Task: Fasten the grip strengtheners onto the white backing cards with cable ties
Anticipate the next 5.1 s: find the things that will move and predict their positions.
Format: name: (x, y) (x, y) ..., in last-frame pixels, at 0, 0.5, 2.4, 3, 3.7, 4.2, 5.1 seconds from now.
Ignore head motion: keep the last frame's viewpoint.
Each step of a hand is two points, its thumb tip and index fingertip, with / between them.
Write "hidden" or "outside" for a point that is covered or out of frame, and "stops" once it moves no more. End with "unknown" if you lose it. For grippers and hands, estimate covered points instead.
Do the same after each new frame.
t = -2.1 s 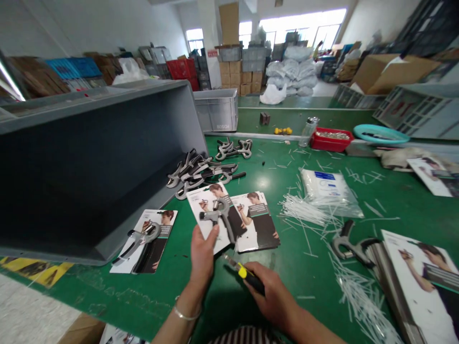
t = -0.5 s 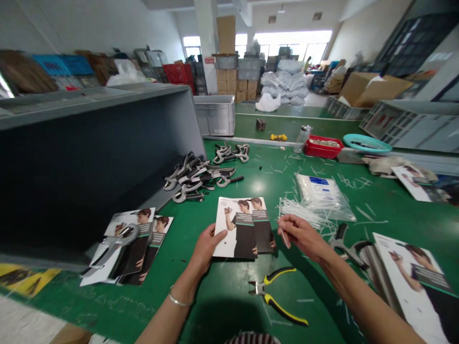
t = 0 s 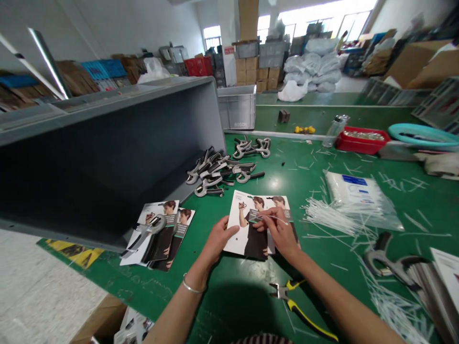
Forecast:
white printed backing card: (247, 226) (248, 223) (247, 225) (268, 235) (287, 241) (280, 247) (289, 253)
white cable tie: (271, 217) (264, 223) (248, 222) (268, 226) hidden hidden hidden
white cable tie: hidden hidden hidden (324, 223) (317, 202) (287, 225) (271, 221)
left hand: (242, 228)/(239, 218) (242, 223)/(242, 222) (237, 220)/(236, 215) (256, 221)/(253, 218) (260, 223)/(259, 218) (265, 226)/(264, 222) (267, 235)/(263, 231)
right hand: (264, 215)/(263, 215) (256, 221)/(254, 221) (251, 223)/(249, 226) (325, 229)/(325, 230) (327, 200)/(327, 198) (292, 226)/(286, 223) (278, 223)/(277, 224)

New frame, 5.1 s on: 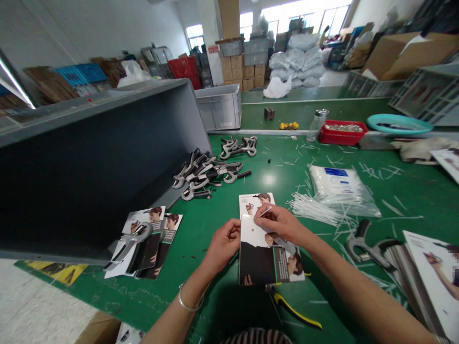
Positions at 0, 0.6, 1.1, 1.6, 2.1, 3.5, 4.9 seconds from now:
white printed backing card: (268, 249) (256, 255) (259, 254) (258, 254) (248, 233) (259, 234) (259, 234)
white cable tie: (252, 220) (240, 226) (241, 229) (237, 229) (224, 218) hidden hidden
left hand: (249, 234)/(247, 230) (234, 239)/(241, 238) (237, 242)/(245, 242) (237, 236)/(234, 219) (227, 222)/(225, 221) (261, 195)/(258, 201) (257, 217)/(260, 217)
right hand: (258, 222)/(259, 222) (241, 224)/(243, 224) (243, 227)/(243, 228) (242, 236)/(242, 227) (255, 215)/(249, 208) (266, 225)/(275, 224) (260, 222)/(260, 223)

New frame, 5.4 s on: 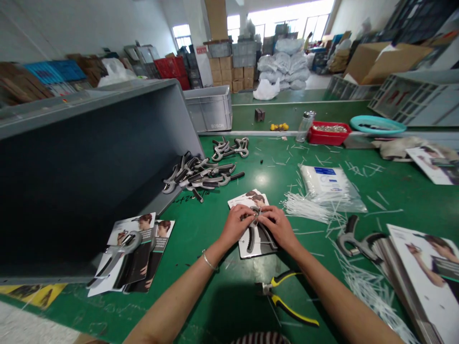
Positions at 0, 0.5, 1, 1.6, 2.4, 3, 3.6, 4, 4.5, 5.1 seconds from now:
yellow-handled cutting pliers: (278, 291) (278, 291) (278, 291) (278, 291) (278, 291) (278, 291) (278, 291) (278, 291) (278, 291) (297, 281)
white printed backing card: (255, 238) (255, 238) (255, 238) (255, 238) (255, 238) (255, 238) (255, 238) (255, 238) (247, 225) (250, 225)
grey and black grip strengthener: (256, 223) (256, 223) (256, 223) (251, 217) stops
left hand: (254, 216)/(255, 216) (254, 218)/(256, 216) (254, 219)/(256, 219) (260, 242)/(261, 243) (241, 238)/(247, 235) (244, 234)/(246, 234) (245, 235)/(247, 237) (246, 239)/(247, 243) (234, 237)/(231, 234) (243, 230)/(243, 226)
right hand: (259, 217)/(258, 221) (256, 225)/(257, 229) (256, 220)/(255, 226) (260, 214)/(257, 212) (253, 234)/(252, 237) (252, 234)/(254, 238) (247, 236)/(250, 236) (249, 239)/(252, 241) (267, 252)/(264, 241) (301, 273)/(282, 292)

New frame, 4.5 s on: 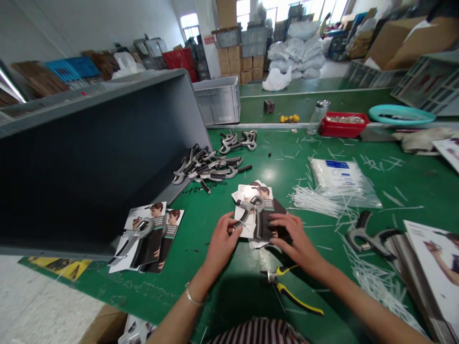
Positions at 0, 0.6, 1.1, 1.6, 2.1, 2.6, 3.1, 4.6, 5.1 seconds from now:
yellow-handled cutting pliers: (283, 281) (303, 270) (274, 217) (273, 226) (263, 236) (258, 277) (275, 283) stops
white printed backing card: (255, 212) (256, 213) (256, 213) (258, 222) (230, 200) (222, 207) hidden (134, 231) (134, 231)
grey and black grip strengthener: (253, 209) (255, 209) (255, 209) (257, 216) (233, 199) (222, 203) hidden (120, 234) (120, 234)
white printed backing card: hidden hidden hidden hidden hidden (266, 212) (266, 212) (236, 214) (239, 215)
white cable tie: hidden hidden hidden hidden hidden hidden (307, 223) (266, 205) (252, 210)
left hand: (241, 226)/(238, 223) (250, 220)/(250, 216) (249, 219)/(249, 217) (247, 217)/(250, 219) (236, 215)/(232, 210) (218, 218)/(217, 215) unknown
right hand: (274, 242)/(271, 231) (308, 262)/(287, 279) (279, 227)/(271, 205) (278, 231)/(269, 223) (262, 245)/(260, 228) (261, 288)/(253, 263) (316, 225)/(315, 227) (254, 204)/(254, 205) (246, 211)/(243, 212)

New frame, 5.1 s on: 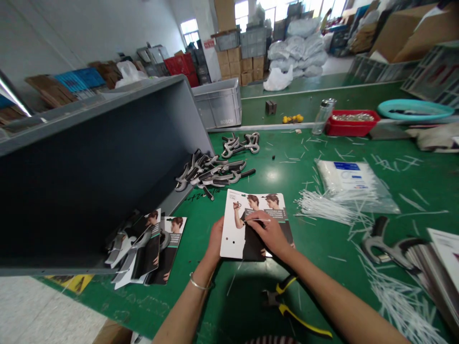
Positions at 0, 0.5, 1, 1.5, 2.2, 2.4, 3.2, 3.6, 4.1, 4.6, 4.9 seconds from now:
white printed backing card: (244, 226) (246, 228) (246, 229) (246, 227) (253, 235) (262, 233) (256, 234) (264, 242) (266, 241) (273, 248) (272, 251)
white cable tie: (257, 220) (248, 221) (246, 222) (245, 220) (254, 226) (263, 224) hidden hidden hidden hidden hidden
white cable tie: hidden hidden hidden hidden hidden (304, 215) (298, 227) (282, 206) (259, 217) (255, 217) (251, 221)
left hand: (238, 223)/(238, 219) (242, 243)/(245, 232) (241, 235)/(239, 237) (239, 231)/(240, 229) (243, 231)/(241, 225) (247, 228)/(245, 224) (231, 228)/(231, 221) (239, 225)/(241, 218) (245, 223)/(247, 214) (246, 242)/(246, 241) (242, 251)/(248, 252)
right hand: (250, 221)/(248, 222) (251, 221)/(248, 221) (251, 221)/(245, 221) (252, 223)/(245, 221) (292, 220)/(287, 218) (309, 218)/(306, 216) (297, 205)/(295, 210) (283, 205)/(283, 202) (262, 217)/(255, 216) (259, 216)/(258, 217) (254, 220)/(253, 220)

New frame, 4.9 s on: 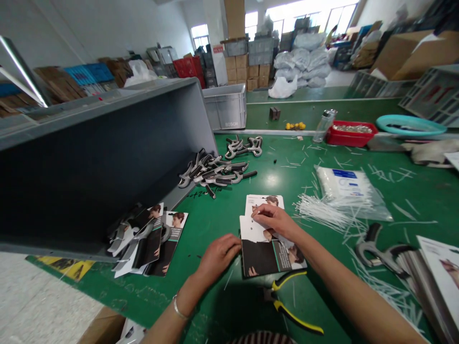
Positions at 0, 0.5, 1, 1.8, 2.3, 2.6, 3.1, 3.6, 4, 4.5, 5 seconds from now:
white printed backing card: (270, 247) (270, 248) (270, 254) (264, 229) stops
grey and black grip strengthener: hidden hidden (207, 183) (206, 184) (240, 212) (257, 207) (263, 226) (264, 225) (264, 225) (264, 225) (264, 217)
grey and black grip strengthener: hidden hidden hidden hidden (207, 231) (216, 236) stops
white cable tie: (252, 219) (251, 224) (250, 228) hidden hidden hidden hidden hidden hidden hidden hidden
left hand: (242, 247)/(247, 248) (247, 232)/(252, 229) (246, 225)/(244, 224) (217, 189)/(214, 189) (247, 220)/(250, 221) (256, 206)/(254, 196) (252, 219)/(255, 220) (264, 219)/(266, 221) (263, 220)/(264, 221) (263, 222)/(265, 223) (265, 223)/(265, 226)
right hand: (255, 217)/(254, 218) (256, 220)/(252, 222) (253, 228)/(254, 229) (266, 233)/(262, 233) (262, 227)/(260, 234) (269, 221)/(273, 228) (277, 243)/(284, 247) (266, 226)/(265, 228) (264, 230)/(265, 236) (264, 228)/(265, 234) (268, 223)/(265, 216)

